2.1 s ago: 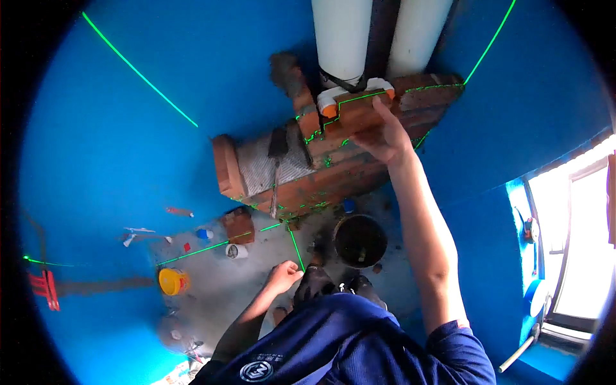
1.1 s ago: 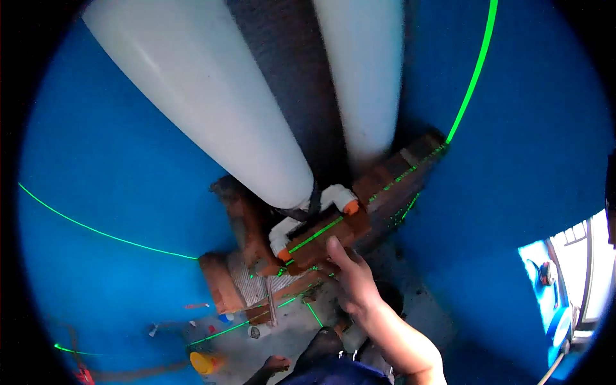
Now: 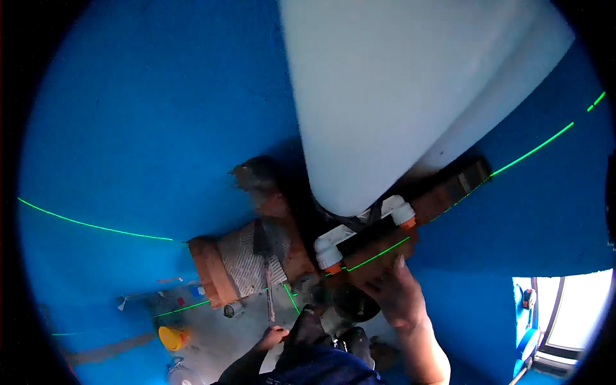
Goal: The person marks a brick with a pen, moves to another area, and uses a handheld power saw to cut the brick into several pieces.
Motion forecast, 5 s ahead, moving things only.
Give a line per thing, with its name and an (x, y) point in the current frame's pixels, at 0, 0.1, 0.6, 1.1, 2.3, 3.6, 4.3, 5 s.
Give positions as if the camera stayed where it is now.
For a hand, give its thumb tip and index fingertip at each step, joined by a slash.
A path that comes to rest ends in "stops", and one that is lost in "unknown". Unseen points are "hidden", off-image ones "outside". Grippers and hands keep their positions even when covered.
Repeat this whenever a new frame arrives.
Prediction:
notched red brick: (379, 256) (381, 256) (395, 264) (401, 304) outside outside outside outside
left hand: (288, 330)/(287, 334) (290, 332)/(288, 335) (295, 330)/(296, 334) (293, 333)/(289, 338) (330, 384)/(323, 377) outside outside outside
right hand: (402, 259)/(378, 252) (402, 257)/(378, 248) (410, 266)/(396, 250) (432, 318)/(410, 286) outside outside (164, 330)/(166, 330) outside

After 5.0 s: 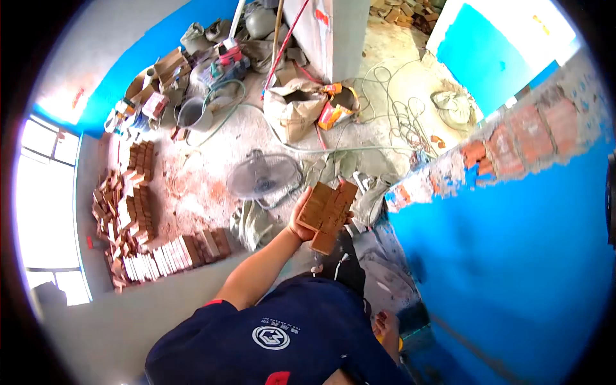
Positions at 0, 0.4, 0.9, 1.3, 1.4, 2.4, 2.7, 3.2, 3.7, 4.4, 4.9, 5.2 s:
notched red brick: (327, 214) (367, 114) (420, 73) (444, 73) (446, 75) (442, 105) (439, 119) (432, 131) (435, 141) stops
blue and grey handheld power saw: hidden hidden (426, 163) (426, 163) (426, 163) (426, 163) (426, 163) (426, 163) (426, 164) (433, 139) stops
left hand: (312, 185)/(347, 193) (355, 106)/(367, 111) (426, 72)/(423, 69) (445, 73)/(444, 73) (446, 75)/(446, 76) (443, 100)/(444, 110) (437, 117)/(441, 124) (428, 122)/(437, 135) (429, 136)/(438, 147) stops
right hand: (386, 308)/(383, 312) (406, 244)/(404, 248) (401, 187)/(397, 191) (408, 120)/(406, 128) (415, 111)/(413, 119) (437, 107)/(437, 104) (411, 138)/(410, 135) (405, 189)/(403, 185) (424, 177)/(423, 176) (426, 136)/(427, 140) stops

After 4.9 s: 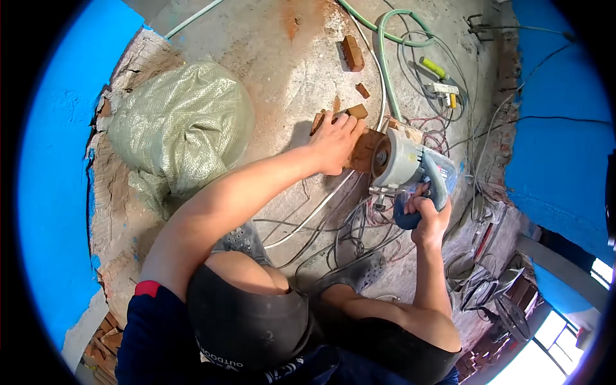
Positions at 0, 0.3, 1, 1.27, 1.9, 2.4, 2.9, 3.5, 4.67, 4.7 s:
notched red brick: (354, 146) (354, 147) (351, 145) (357, 143) (355, 145) (343, 153) (335, 147) (335, 149) (341, 143) (340, 142)
blue and grey handheld power saw: (410, 171) (409, 173) (398, 179) (399, 181) (412, 169) (430, 184) (424, 163) (420, 156) (427, 190) (426, 190)
left hand: (336, 163)/(362, 122) (337, 163)/(362, 123) (338, 162)/(361, 121) (342, 159)/(366, 121) (339, 161)/(361, 121) (341, 165)/(347, 148) (339, 157)/(341, 153) (346, 159)/(345, 155) (340, 144)/(345, 140) (338, 140)/(343, 138)
right hand: (419, 198)/(422, 188) (417, 198)/(420, 189) (406, 203)/(407, 194) (407, 210)/(411, 200) (423, 194)/(426, 184) (439, 218)/(442, 205) (433, 193)/(433, 180) (432, 187)/(432, 176) (435, 216)/(435, 206) (434, 216)/(434, 205)

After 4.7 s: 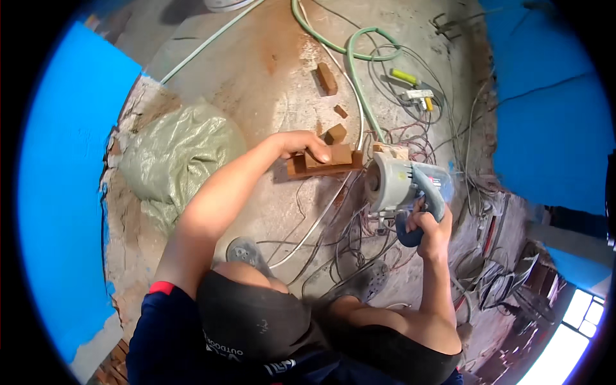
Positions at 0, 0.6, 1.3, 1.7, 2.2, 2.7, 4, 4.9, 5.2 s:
notched red brick: (326, 162) (324, 171) (323, 172) (323, 171) (321, 178) (311, 181) (296, 170) (301, 151) (299, 150)
blue and grey handheld power saw: (406, 190) (399, 173) (388, 159) (385, 162) (413, 167) (420, 194) (391, 195) (374, 159) (347, 131)
left hand: (324, 160)/(330, 158) (327, 145)/(334, 158) (327, 145)/(334, 155) (329, 144)/(336, 153) (317, 157)/(326, 165) (291, 184)/(322, 175) (310, 151)/(304, 166) (302, 171)/(294, 123) (294, 174)/(287, 124)
right hand: (420, 213)/(418, 204) (408, 198)/(405, 186) (396, 180)/(393, 173) (392, 181)/(390, 176) (427, 193)/(428, 183) (443, 209)/(442, 201) (416, 211)/(414, 201) (394, 181)/(393, 167) (364, 150)/(363, 144)

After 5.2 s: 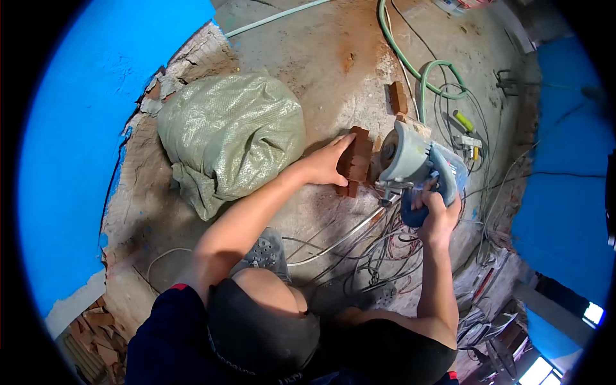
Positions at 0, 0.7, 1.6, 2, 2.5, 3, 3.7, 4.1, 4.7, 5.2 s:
blue and grey handheld power saw: (420, 166) (409, 148) (403, 161) (400, 176) (397, 177) (405, 148) (396, 183) (396, 200) (436, 244) (438, 245)
left hand: (345, 183)/(352, 131) (353, 184)/(363, 135) (350, 184)/(362, 134) (348, 182)/(362, 132) (350, 176)/(365, 137) (352, 181)/(360, 139) (348, 183)/(360, 139) (344, 177)/(358, 135) (346, 186)/(356, 128) (359, 157)/(361, 152)
right hand: (430, 189)/(430, 183) (418, 168)/(420, 162) (412, 176)/(413, 172) (409, 194)/(409, 189) (407, 195)/(407, 189) (416, 154)/(416, 155) (403, 203)/(402, 193) (393, 223)/(398, 199) (442, 263)/(441, 256) (446, 269)/(446, 258)

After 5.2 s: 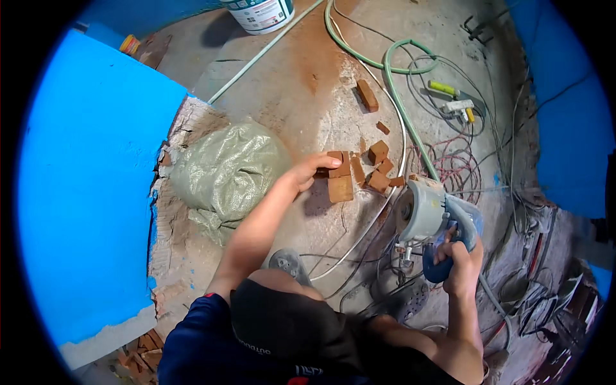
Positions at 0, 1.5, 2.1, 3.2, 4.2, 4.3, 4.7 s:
notched red brick: (339, 177) (343, 164) (344, 164) (346, 164) (340, 176) stops
blue and grey handheld power saw: (435, 221) (410, 190) (376, 150) (380, 154) (418, 192) (415, 188) (387, 164)
left hand: (337, 163)/(344, 158) (340, 153)/(331, 148) (334, 151)/(332, 143) (337, 152)/(332, 146) (335, 175)/(329, 172) (329, 179)/(322, 168) (334, 185)/(323, 163)
right hand: (451, 245)/(450, 233) (431, 214)/(429, 201) (394, 171)/(394, 158) (395, 174)/(395, 164) (430, 211)/(428, 200) (424, 208)/(424, 199) (399, 182)/(397, 177)

